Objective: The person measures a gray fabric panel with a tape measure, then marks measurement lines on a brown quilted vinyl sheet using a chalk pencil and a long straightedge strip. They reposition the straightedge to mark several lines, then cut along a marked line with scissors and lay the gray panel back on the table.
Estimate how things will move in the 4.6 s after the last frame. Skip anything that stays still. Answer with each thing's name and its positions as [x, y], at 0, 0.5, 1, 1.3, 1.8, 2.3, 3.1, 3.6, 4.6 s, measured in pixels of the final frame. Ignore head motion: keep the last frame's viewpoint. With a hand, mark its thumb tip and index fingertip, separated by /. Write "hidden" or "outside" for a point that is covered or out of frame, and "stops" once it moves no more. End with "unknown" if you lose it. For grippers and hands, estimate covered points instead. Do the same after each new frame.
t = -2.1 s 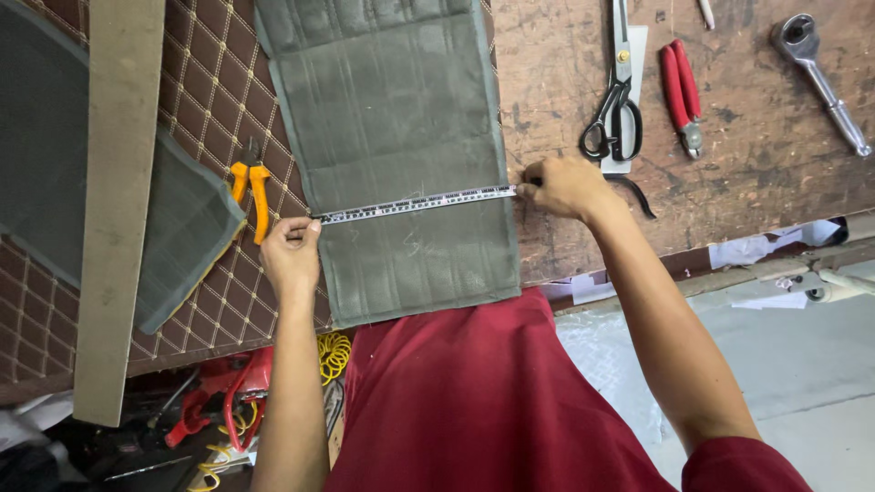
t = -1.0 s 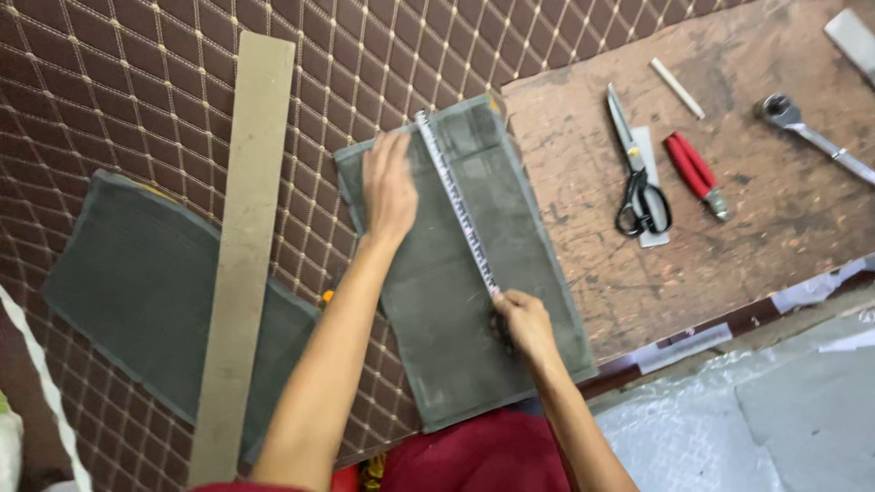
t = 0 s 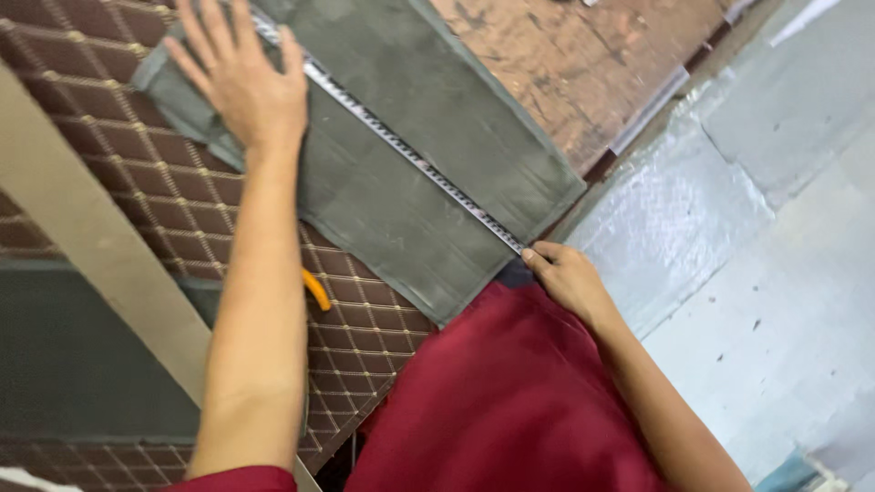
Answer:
tape measure: [403, 148] [379, 139] [375, 139] [370, 138] [393, 154] [372, 139] [539, 255] [613, 221] [605, 20]
gray fabric panel: [383, 137] [383, 137] [383, 137] [383, 137] [383, 137] [383, 137] [348, 137] [379, 106] outside
left hand: [287, 32]/outside [273, 38]/outside [261, 33]/outside [257, 30]/outside [266, 27]/outside [257, 24]/outside [339, 244]/[283, 226] [406, 140]/[368, 86] outside
right hand: [525, 250]/[531, 263] [523, 258]/[523, 263] [526, 266]/[525, 269] [525, 268]/[523, 272] [521, 262]/[521, 270] [522, 268]/[523, 273] [553, 252]/[540, 246] [626, 183]/[603, 182] outside

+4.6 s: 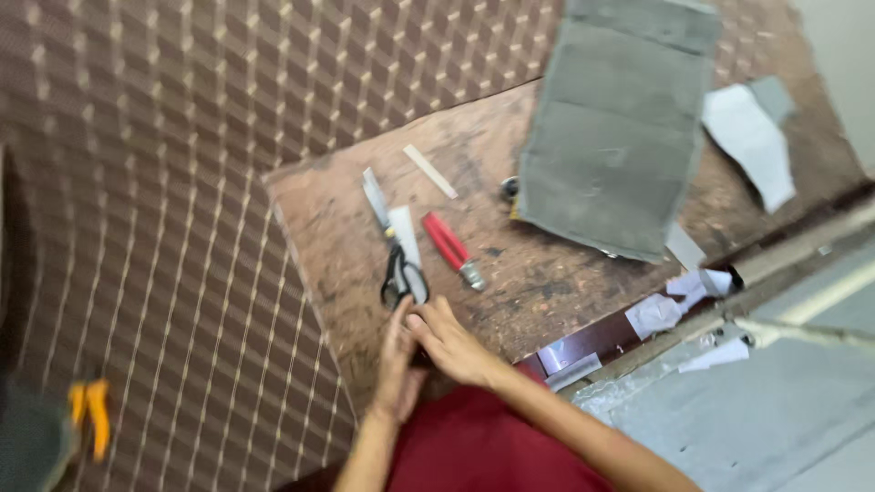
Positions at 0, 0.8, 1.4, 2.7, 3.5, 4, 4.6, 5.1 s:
tape measure: [418, 353] [363, 460] outside outside outside [317, 465] [294, 338] [313, 311]
white chalk pencil: [429, 171] [394, 197] [316, 222] [293, 217] [309, 335] [312, 432] [240, 183] [254, 156]
left hand: [406, 330]/[411, 300] [368, 447]/[358, 440] outside outside outside [328, 456]/[283, 447] [331, 459]/[340, 461] [373, 437]/[379, 443]
right hand: [415, 326]/[411, 317] [417, 205]/[412, 196] [307, 228]/[321, 217] [305, 219]/[294, 213] [326, 353]/[360, 346] [335, 465]/[333, 454] [234, 208]/[233, 199] [242, 174]/[241, 161]

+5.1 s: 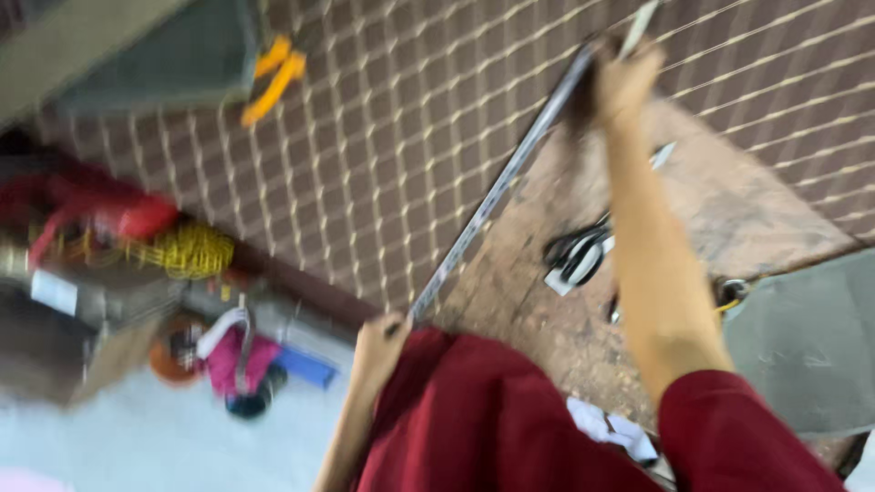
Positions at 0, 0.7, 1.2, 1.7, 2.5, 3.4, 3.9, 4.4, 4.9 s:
tape measure: [492, 195] [499, 194] [504, 190] [500, 191] [477, 197] [480, 199] [476, 202] [471, 216] [478, 89]
white chalk pencil: [637, 30] hidden hidden hidden [661, 61] [645, 43] [692, 50] [572, 213] [591, 120]
left hand: [409, 318]/[405, 325] [410, 327]/[412, 319] [411, 331]/[413, 326] [415, 325]/[413, 324] [399, 333]/[399, 333] [400, 335]/[400, 334] [399, 339]/[400, 336] [339, 311]/[336, 306] [321, 53]/[322, 38]
right hand: [598, 28]/[614, 17] [586, 65]/[599, 55] [588, 60]/[602, 49] unknown

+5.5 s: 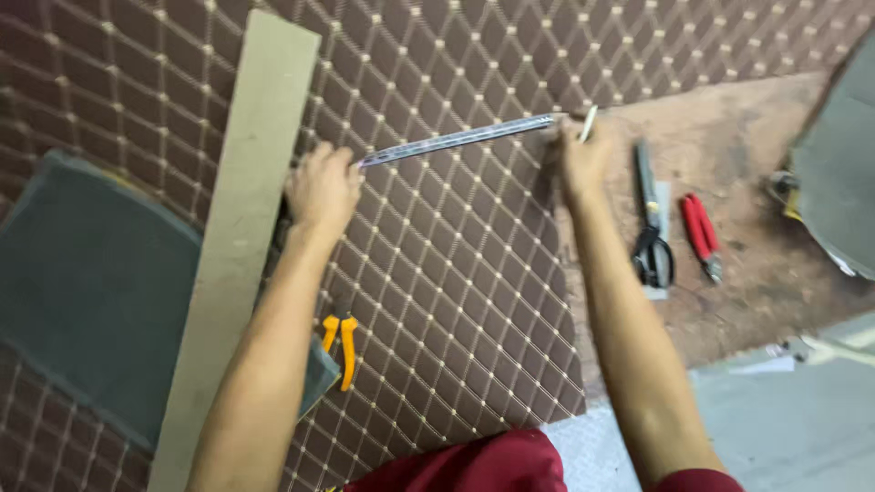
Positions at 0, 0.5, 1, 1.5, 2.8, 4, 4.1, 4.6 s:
tape measure: [448, 141] [436, 145] [431, 144] [435, 143] stops
white chalk pencil: [588, 124] [564, 111] [565, 114] [526, 173] [397, 178] [398, 166] stops
left hand: [361, 166]/[351, 162] [338, 165]/[333, 163] [332, 164]/[328, 163] [333, 164]/[331, 163] [333, 172]/[334, 159] stops
right hand: [558, 107]/[561, 104] [531, 110]/[539, 111] [533, 110]/[540, 112] [542, 136]/[495, 149] [368, 176]/[364, 170] [369, 163]/[366, 162] stops

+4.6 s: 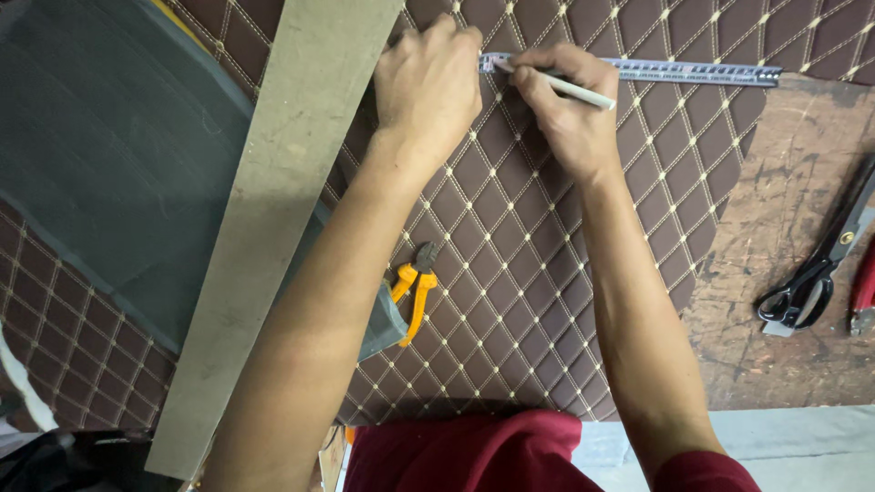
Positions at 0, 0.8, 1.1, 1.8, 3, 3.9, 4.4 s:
tape measure: [626, 70] [619, 70] [622, 71] [642, 119] [541, 393] [542, 399] [553, 408]
white chalk pencil: [561, 85] [560, 105] [557, 109] [680, 275] [674, 413] [658, 463] [509, 429]
left hand: [458, 67]/[464, 50] [459, 67]/[466, 47] [460, 63]/[467, 50] [485, 112]/[475, 106] [445, 402]/[436, 392] [447, 398]/[443, 389] [451, 399]/[446, 390]
right hand: [522, 71]/[514, 64] [519, 95]/[513, 89] [518, 98]/[511, 92] [700, 261]/[654, 248] [645, 399]/[647, 390] [681, 438]/[622, 430] [488, 418]/[476, 408]

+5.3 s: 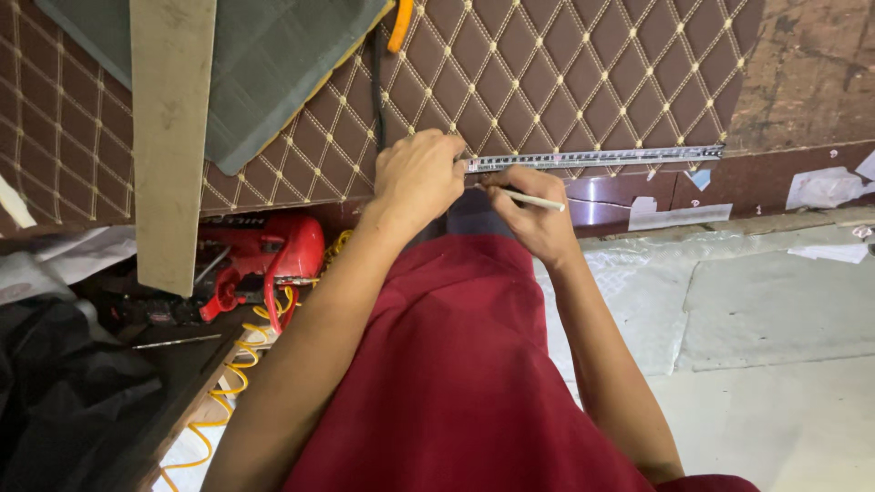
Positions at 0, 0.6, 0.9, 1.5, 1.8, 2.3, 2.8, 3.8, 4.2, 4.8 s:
tape measure: [588, 159] [586, 158] [611, 130] [501, 7] outside [470, 3] outside outside outside outside
white chalk pencil: [525, 198] [527, 216] [579, 236] [527, 16] outside outside outside outside outside outside
left hand: [463, 165]/[456, 158] [464, 165]/[458, 156] [470, 160]/[461, 156] [458, 164]/[461, 177] [464, 179]/[457, 185] [476, 177]/[469, 180] [481, 185]/[477, 178] [478, 182]/[477, 176] [476, 183]/[475, 179] [482, 194]/[480, 194]
right hand: [491, 189]/[486, 182] [495, 209]/[493, 209] [568, 222]/[541, 231] [493, 35]/[493, 46] outside outside outside outside outside outside

